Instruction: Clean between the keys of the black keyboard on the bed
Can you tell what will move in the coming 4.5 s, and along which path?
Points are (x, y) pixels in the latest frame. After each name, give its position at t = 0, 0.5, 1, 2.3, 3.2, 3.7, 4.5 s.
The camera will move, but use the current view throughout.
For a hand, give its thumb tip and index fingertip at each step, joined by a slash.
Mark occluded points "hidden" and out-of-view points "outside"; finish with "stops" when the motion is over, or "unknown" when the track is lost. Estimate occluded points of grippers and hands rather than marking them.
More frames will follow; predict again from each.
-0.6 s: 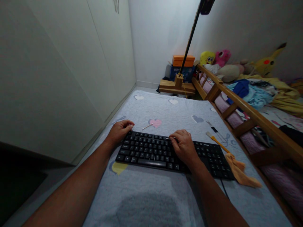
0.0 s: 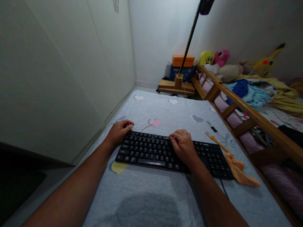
cotton swab: (172, 137) (169, 137) (167, 138) (167, 137) (162, 137) (161, 136) (163, 134)
right hand: (171, 137)/(168, 140) (168, 137)/(165, 139) (166, 139)/(163, 141) (166, 137)/(163, 139) (160, 138)/(158, 140) (160, 137)/(158, 138) (161, 133)/(160, 136)

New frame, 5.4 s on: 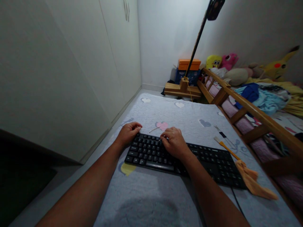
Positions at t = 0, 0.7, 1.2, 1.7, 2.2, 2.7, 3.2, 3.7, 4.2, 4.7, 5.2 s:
cotton swab: (164, 137) (165, 136) (165, 136) (164, 134) (160, 134) (154, 133) (151, 133) (150, 133) (149, 133) (147, 132) (144, 129)
left hand: (141, 129)/(142, 129) (141, 129)/(142, 129) (141, 129)/(142, 129) (141, 128)/(142, 129) (141, 129)/(142, 129) (141, 129)/(142, 130) (141, 129)/(142, 129) (141, 129)/(142, 130) (141, 129)/(142, 129) (145, 133)/(147, 130) (144, 132)/(147, 128)
right hand: (162, 137)/(160, 141) (163, 135)/(161, 139) (163, 135)/(161, 138) (162, 135)/(160, 137) (158, 134)/(155, 137) (153, 133)/(149, 135) (150, 133)/(147, 135) (148, 133)/(145, 135) (147, 133)/(145, 134) (147, 131)/(145, 133) (150, 129)/(149, 130)

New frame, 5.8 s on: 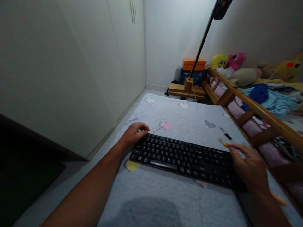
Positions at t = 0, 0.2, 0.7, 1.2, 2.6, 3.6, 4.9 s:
left hand: (147, 131)/(148, 132) (147, 132)/(148, 133) (145, 132)/(148, 132) (146, 131)/(148, 133) (146, 129)/(147, 134) (141, 135)/(144, 136) (146, 131)/(147, 133)
right hand: (231, 148)/(228, 147) (234, 149)/(232, 148) (238, 151)/(235, 150) (235, 150)/(233, 151) stops

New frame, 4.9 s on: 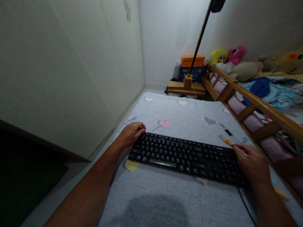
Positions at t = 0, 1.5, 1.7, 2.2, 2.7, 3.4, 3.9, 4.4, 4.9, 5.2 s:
cotton swab: (142, 129) (141, 130) (141, 130) (142, 131) (144, 133) (147, 134) (149, 134) (153, 136) (154, 136) (157, 136)
left hand: (144, 130)/(145, 132) (143, 133)/(144, 135) (143, 132)/(144, 134) (144, 133)/(144, 135) (146, 134)/(147, 135) (148, 135)/(150, 136) (151, 136)/(153, 138) (154, 137)/(156, 139) (156, 138)/(158, 140) (159, 138)/(161, 140)

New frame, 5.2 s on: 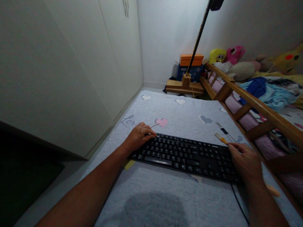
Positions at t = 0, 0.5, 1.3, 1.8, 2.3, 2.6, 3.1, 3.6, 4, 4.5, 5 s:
cotton swab: (153, 134) (150, 134) (144, 132) (139, 131) (136, 130) (138, 129) (137, 130) (140, 129) (143, 130) (146, 130) (150, 131)
left hand: (155, 136)/(157, 138) (151, 135)/(153, 137) (145, 133)/(146, 134) (141, 131)/(141, 132) (138, 130)/(139, 131) (140, 129)/(140, 130) (139, 130)/(139, 132) (141, 129)/(142, 130) (144, 130)/(145, 131) (148, 131)/(149, 132) (153, 132)/(153, 134)

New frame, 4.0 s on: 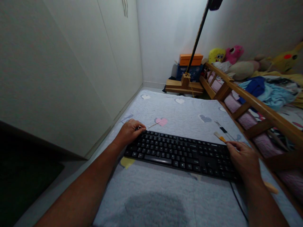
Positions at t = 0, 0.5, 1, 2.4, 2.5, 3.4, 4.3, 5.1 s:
cotton swab: (143, 129) (146, 129) (150, 130) (155, 133) (155, 133) (151, 131) (151, 132) (147, 129)
left hand: (144, 129)/(145, 130) (148, 130)/(148, 131) (152, 131)/(153, 133) (156, 134)/(157, 136) (156, 135)/(156, 136) (153, 131)/(153, 133) (152, 132)/(153, 135) (148, 129)/(149, 131)

